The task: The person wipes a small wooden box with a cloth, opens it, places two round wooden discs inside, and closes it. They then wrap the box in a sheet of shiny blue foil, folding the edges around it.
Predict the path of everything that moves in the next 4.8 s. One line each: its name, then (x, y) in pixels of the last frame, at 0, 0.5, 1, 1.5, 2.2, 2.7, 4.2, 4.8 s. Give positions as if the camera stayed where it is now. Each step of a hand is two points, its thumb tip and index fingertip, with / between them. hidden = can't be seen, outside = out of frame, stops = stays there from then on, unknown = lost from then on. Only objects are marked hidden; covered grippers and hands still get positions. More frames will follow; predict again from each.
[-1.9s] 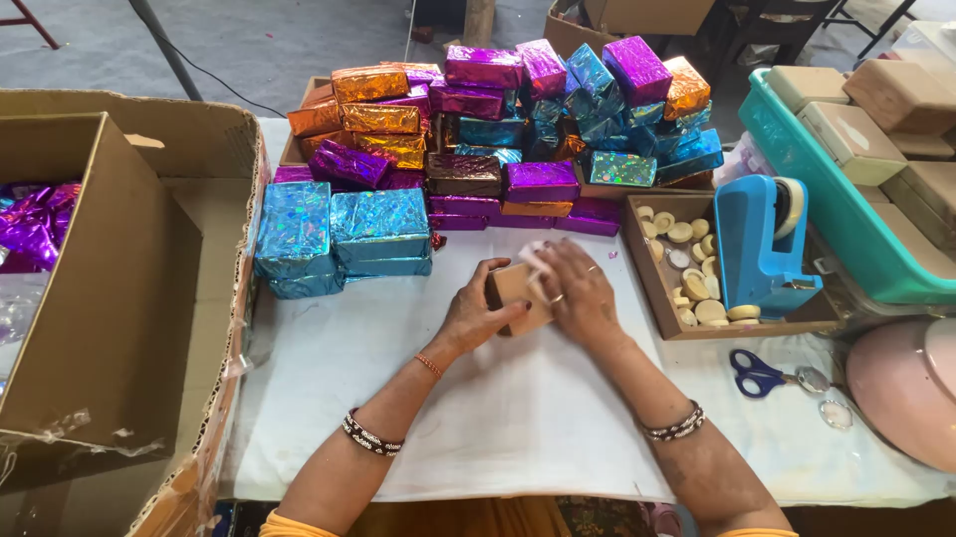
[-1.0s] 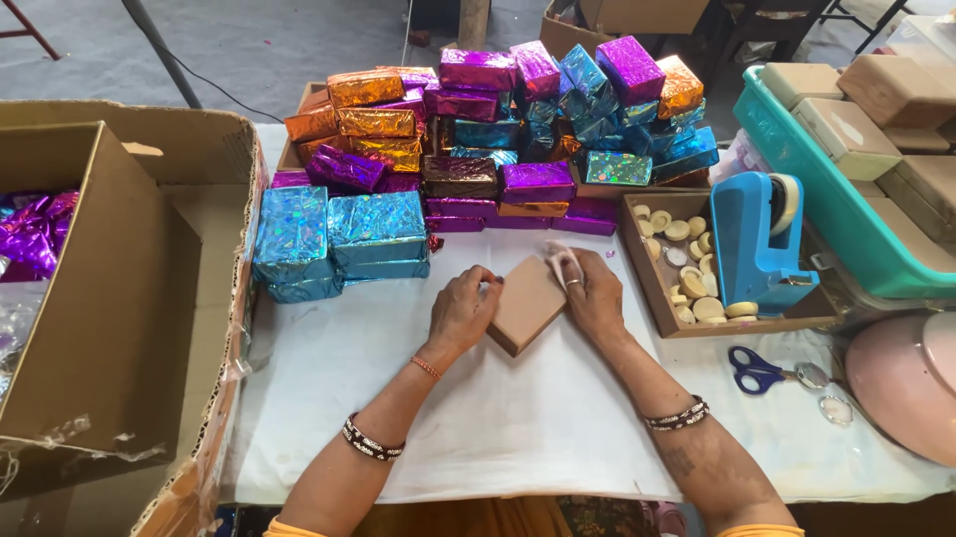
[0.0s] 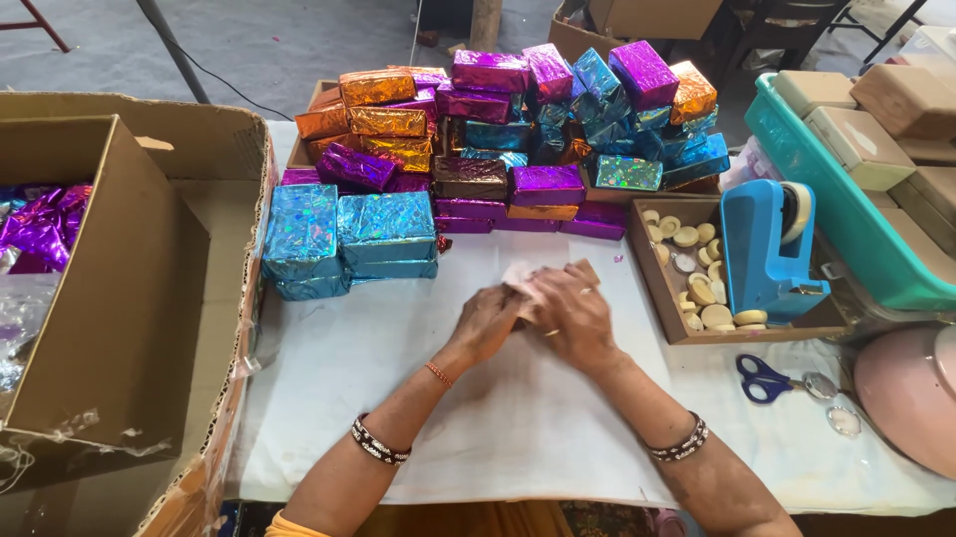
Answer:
small hinged wooden box: (545, 295) (538, 285) (534, 291) (528, 315) (535, 292) (537, 296) (531, 293) (521, 294)
pale pink cloth: (524, 283) (580, 245) (546, 269) (521, 285) (559, 249) (555, 260) (541, 271) (518, 284)
left hand: (524, 294)/(527, 298) (535, 319)/(520, 274) (536, 322)/(528, 275) (532, 323)/(521, 283) (527, 341)/(510, 257) (532, 339)/(511, 253) (540, 322)/(523, 279) (515, 294)/(499, 262)
right hand: (537, 301)/(531, 278) (589, 253)/(587, 243) (557, 270)/(551, 250) (538, 304)/(530, 279) (571, 263)/(572, 240) (568, 268)/(564, 255) (554, 279)/(550, 255) (533, 300)/(525, 277)

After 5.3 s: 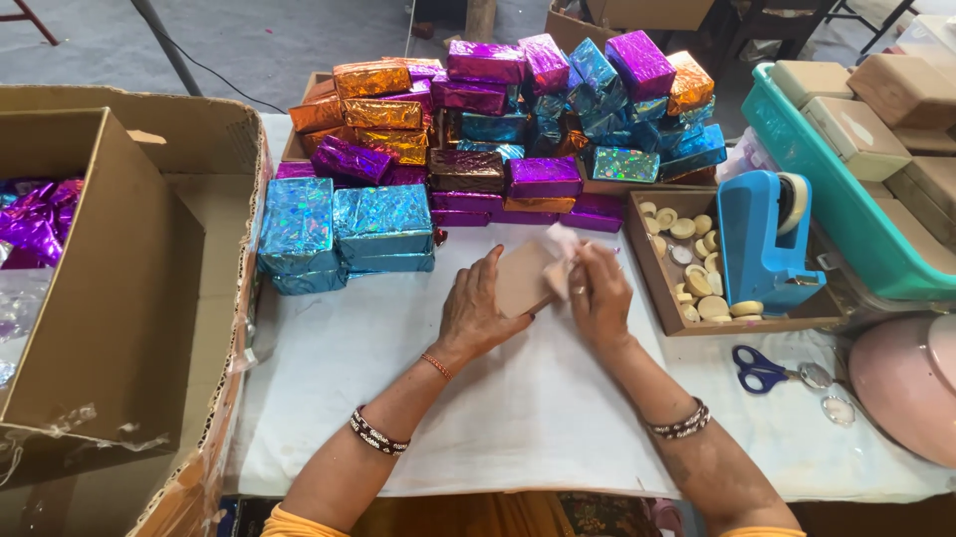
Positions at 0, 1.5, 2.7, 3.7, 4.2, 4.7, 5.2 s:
small hinged wooden box: (524, 279) (531, 297) (527, 292) (514, 302) (519, 300) (538, 289) (533, 284)
pale pink cloth: (562, 254) (572, 246) (550, 261) (516, 270) (539, 257) (574, 249) (520, 287)
left hand: (527, 320)/(496, 245) (524, 289)/(510, 260) (524, 288)/(511, 278) (514, 294)/(503, 275) (517, 294)/(507, 279) (522, 292)/(507, 281) (527, 330)/(500, 245)
right hand: (581, 265)/(579, 249) (586, 263)/(587, 242) (563, 283)/(568, 264) (535, 293)/(527, 268) (549, 285)/(552, 262) (584, 253)/(582, 247) (522, 310)/(509, 278)

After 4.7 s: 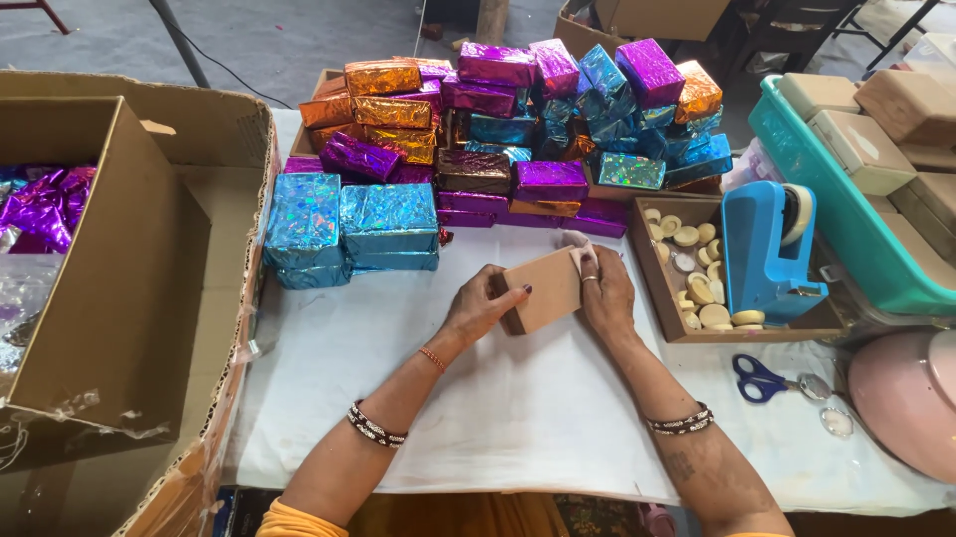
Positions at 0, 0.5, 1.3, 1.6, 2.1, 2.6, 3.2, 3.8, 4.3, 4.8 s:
pale pink cloth: (578, 251) (523, 287) (526, 283) (562, 259) (546, 263) (586, 250) (561, 262) (544, 283) (543, 275) (592, 262)
left hand: (525, 292)/(510, 281) (529, 330)/(505, 244) (519, 286)/(511, 275) (534, 303)/(514, 255) (530, 310)/(519, 266) (524, 291)/(502, 256) (527, 338)/(525, 273) (540, 330)/(519, 260) (519, 278)/(520, 280) (525, 294)/(504, 253)
right hand: (588, 255)/(585, 250) (525, 310)/(512, 278) (528, 301)/(526, 270) (567, 261)/(563, 242) (554, 281)/(559, 262) (596, 249)/(593, 234) (571, 264)/(567, 255) (553, 278)/(553, 268) (546, 287)/(548, 272) (607, 247)/(606, 245)

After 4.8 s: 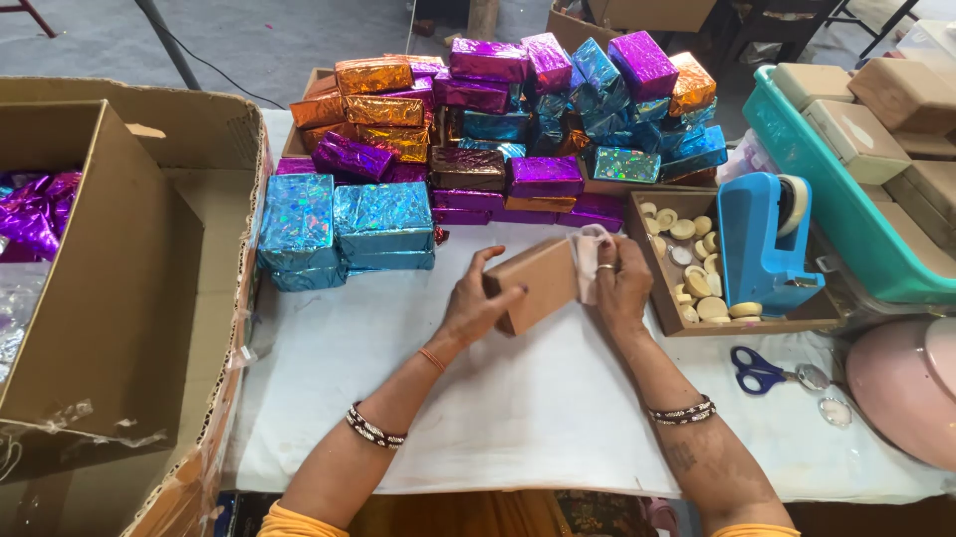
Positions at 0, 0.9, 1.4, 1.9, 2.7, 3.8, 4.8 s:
small hinged wooden box: (533, 283) (525, 288) (529, 285) (534, 292) (547, 289) (526, 303) (526, 302)
left hand: (523, 290)/(501, 249) (522, 325)/(502, 239) (531, 300)/(495, 235) (533, 310)/(510, 233) (538, 342)/(518, 237) (503, 261)/(490, 240) (502, 261)/(491, 243)
right hand: (605, 242)/(603, 239) (525, 333)/(523, 275) (545, 309)/(534, 262) (576, 293)/(545, 258) (609, 253)/(576, 235) (664, 230)/(669, 231) (680, 272)/(680, 258)

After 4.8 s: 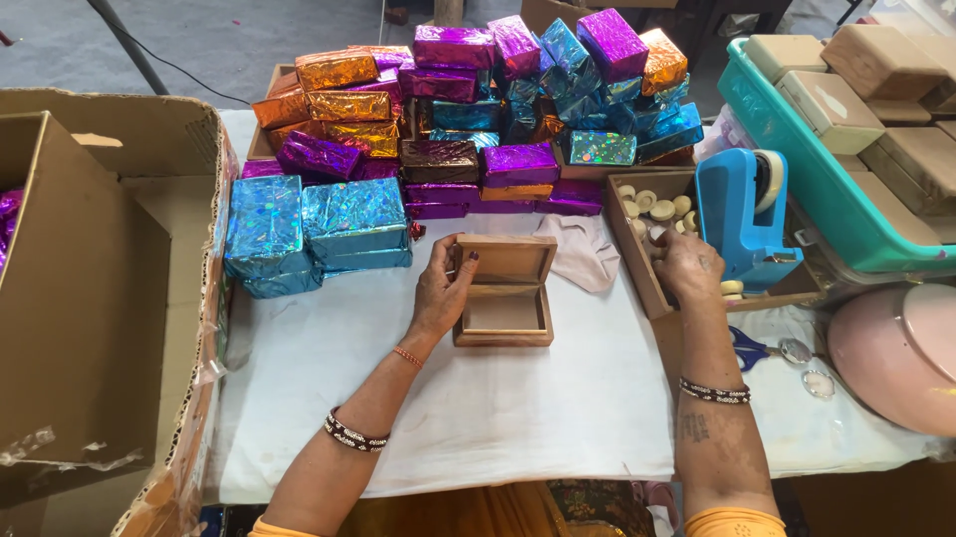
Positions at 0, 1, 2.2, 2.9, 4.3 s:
round wooden disc: hidden (677, 221) (521, 279) (493, 314) (480, 312)
left hand: (476, 257)/(465, 239) (478, 257)/(466, 240) (485, 268)/(476, 248) (501, 311)/(452, 220) (466, 290)/(455, 246)
right hand: (658, 257)/(657, 243) (678, 233)/(671, 217) (527, 283)/(527, 256) (518, 293)/(517, 290) (494, 336)/(500, 319)

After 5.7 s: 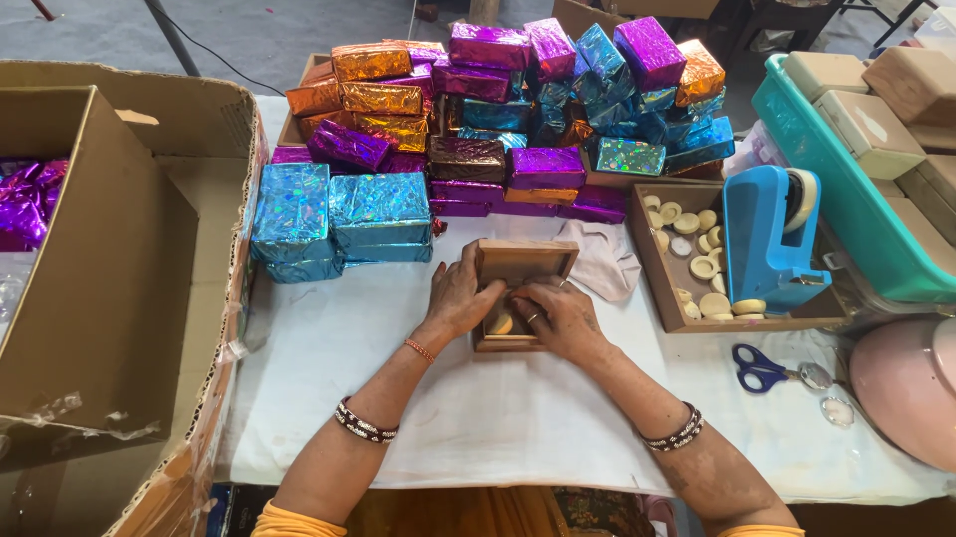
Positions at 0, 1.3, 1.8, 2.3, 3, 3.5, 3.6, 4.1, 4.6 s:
left hand: (500, 284)/(476, 239) (504, 278)/(476, 242) (505, 277)/(476, 242) (505, 276)/(475, 242) (510, 320)/(472, 223) (504, 312)/(476, 226) (504, 310)/(477, 229) (498, 261)/(509, 256) (501, 271)/(521, 281)
right hand: (519, 308)/(518, 294) (536, 328)/(510, 313) (520, 325)/(511, 303) (508, 328)/(515, 313) (532, 305)/(546, 308) (526, 305)/(542, 302) (526, 308)/(542, 301) (565, 270)/(569, 242) (567, 295)/(552, 281)

